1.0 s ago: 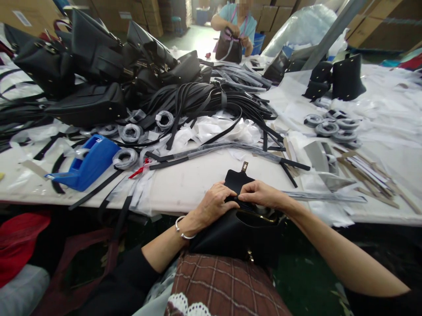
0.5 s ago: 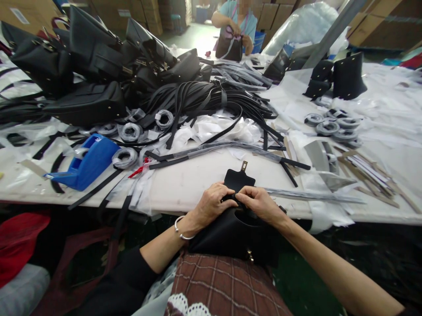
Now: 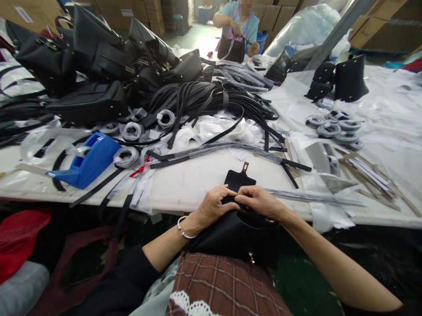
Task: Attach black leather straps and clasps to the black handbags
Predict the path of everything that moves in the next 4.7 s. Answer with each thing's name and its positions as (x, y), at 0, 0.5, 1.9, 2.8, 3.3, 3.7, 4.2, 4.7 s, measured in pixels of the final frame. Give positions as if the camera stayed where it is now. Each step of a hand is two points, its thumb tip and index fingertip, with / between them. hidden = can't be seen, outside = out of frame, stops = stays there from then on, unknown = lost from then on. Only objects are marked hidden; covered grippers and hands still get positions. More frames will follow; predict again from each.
black leather handbag with gold clasp: (237, 232) (235, 227) (230, 222) (242, 228) (244, 231) (242, 233) (241, 229) (244, 224)
plastic-wrapped black strap with buckle: (308, 197) (296, 196) (295, 201) (307, 205) (301, 204) (300, 205) (314, 203) (301, 201)
left hand: (239, 205)/(237, 195) (226, 196)/(230, 190) (213, 203)/(200, 207) (233, 200)/(234, 200) (231, 205)/(233, 203) (228, 205)/(232, 202) (236, 196)/(239, 185) (238, 192)/(241, 185)
right hand: (235, 197)/(243, 205) (238, 180)/(229, 191) (262, 162)/(243, 174) (239, 201)/(251, 205) (241, 206)/(245, 208) (239, 205)/(241, 209) (239, 179)/(241, 193) (270, 169)/(271, 179)

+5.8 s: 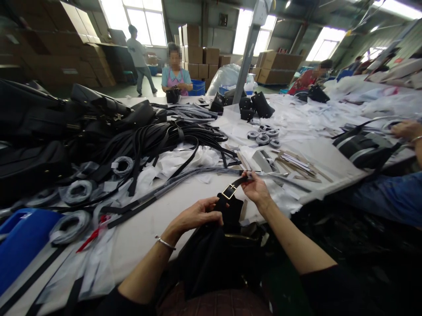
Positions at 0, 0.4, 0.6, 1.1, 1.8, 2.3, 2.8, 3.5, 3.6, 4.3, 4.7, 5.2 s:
black leather handbag with gold clasp: (218, 250) (229, 252) (226, 255) (225, 258) (220, 252) (216, 250) (216, 250) stops
plastic-wrapped black strap with buckle: (265, 176) (258, 170) (256, 169) (251, 169) (237, 177) (227, 178) (224, 179) (226, 176) stops
left hand: (226, 212)/(230, 207) (235, 184)/(237, 193) (235, 191)/(236, 201) (230, 184)/(229, 190) (224, 193)/(227, 190) (225, 195)/(226, 196) (227, 201)/(228, 201) (233, 208)/(233, 209) (234, 207)/(234, 207) (227, 200)/(226, 191) (224, 200)/(223, 188) (222, 209)/(226, 192)

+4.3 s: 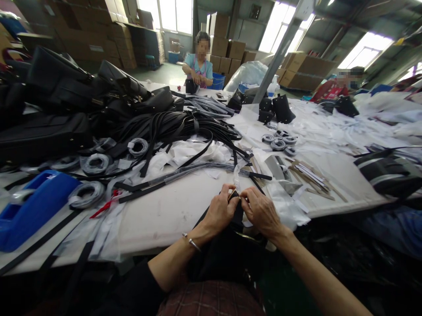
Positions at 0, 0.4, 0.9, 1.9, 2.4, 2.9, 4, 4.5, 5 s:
black leather handbag with gold clasp: (226, 246) (223, 246) (223, 245) (220, 242) (220, 243) (218, 245) (213, 240) (187, 206) (192, 212)
plastic-wrapped black strap with buckle: (239, 176) (238, 174) (241, 175) (238, 173) (238, 172) (237, 173) (230, 171) (210, 178) (213, 177)
left hand: (237, 199)/(237, 190) (235, 198)/(235, 187) (231, 207)/(236, 190) (227, 206)/(229, 202) (228, 209)/(232, 205) (226, 205)/(229, 203) (194, 175)/(195, 192) (180, 164)/(179, 165) (230, 199)/(218, 192)
right hand: (243, 197)/(242, 199) (241, 197)/(239, 199) (238, 207)/(236, 209) (237, 196)/(239, 200) (241, 193)/(239, 195) (233, 203)/(233, 207) (261, 176)/(257, 174) (241, 203)/(234, 211) (248, 207)/(244, 216)

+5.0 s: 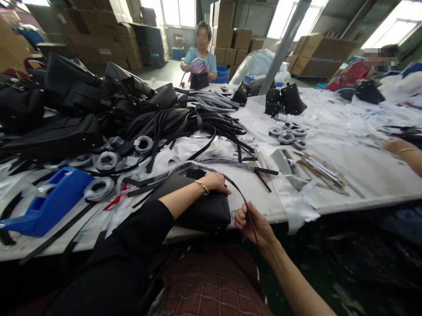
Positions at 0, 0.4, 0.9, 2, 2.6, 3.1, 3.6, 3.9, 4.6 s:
black leather handbag with gold clasp: (194, 205) (211, 227) (199, 239) (166, 238) (176, 226) (165, 225) (177, 219) (178, 220) (178, 225)
plastic-wrapped black strap with buckle: (214, 171) (244, 165) (240, 153) (252, 165) (251, 162) (226, 155) (230, 158) (233, 160) (238, 155)
left hand: (232, 194)/(221, 186) (243, 211)/(241, 206) (208, 198)/(215, 188) (164, 219)/(165, 213) (166, 205)/(166, 192) (170, 201)/(171, 192) (167, 211)/(163, 199) (171, 205)/(165, 197) (170, 205)/(169, 199)
right hand: (249, 201)/(245, 210) (287, 193)/(280, 196) (275, 189)/(267, 187) (164, 211)/(172, 211) (176, 190)/(181, 190) (158, 208)/(158, 206) (167, 203)/(168, 196) (164, 200)/(166, 196) (169, 200)/(169, 199)

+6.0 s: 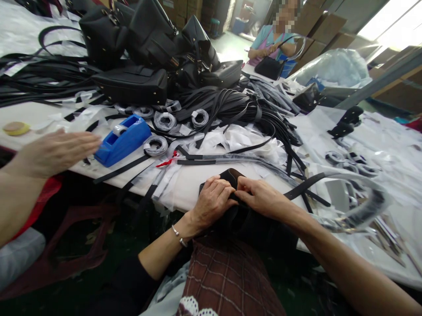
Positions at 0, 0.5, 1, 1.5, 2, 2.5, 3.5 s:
plastic-wrapped black strap with buckle: (381, 193) (381, 195) (372, 191) (387, 204) (375, 199) (388, 202) (381, 201)
left hand: (241, 202)/(235, 193) (241, 200)/(236, 192) (241, 201)/(236, 194) (241, 200)/(236, 193) (231, 201)/(228, 193) (233, 202)/(232, 196) (229, 199)/(228, 200)
right hand: (238, 191)/(242, 197) (238, 191)/(245, 196) (238, 192)/(247, 199) (236, 193)/(243, 202) (235, 192)/(243, 201) (239, 197)/(244, 206) (231, 187)/(238, 195)

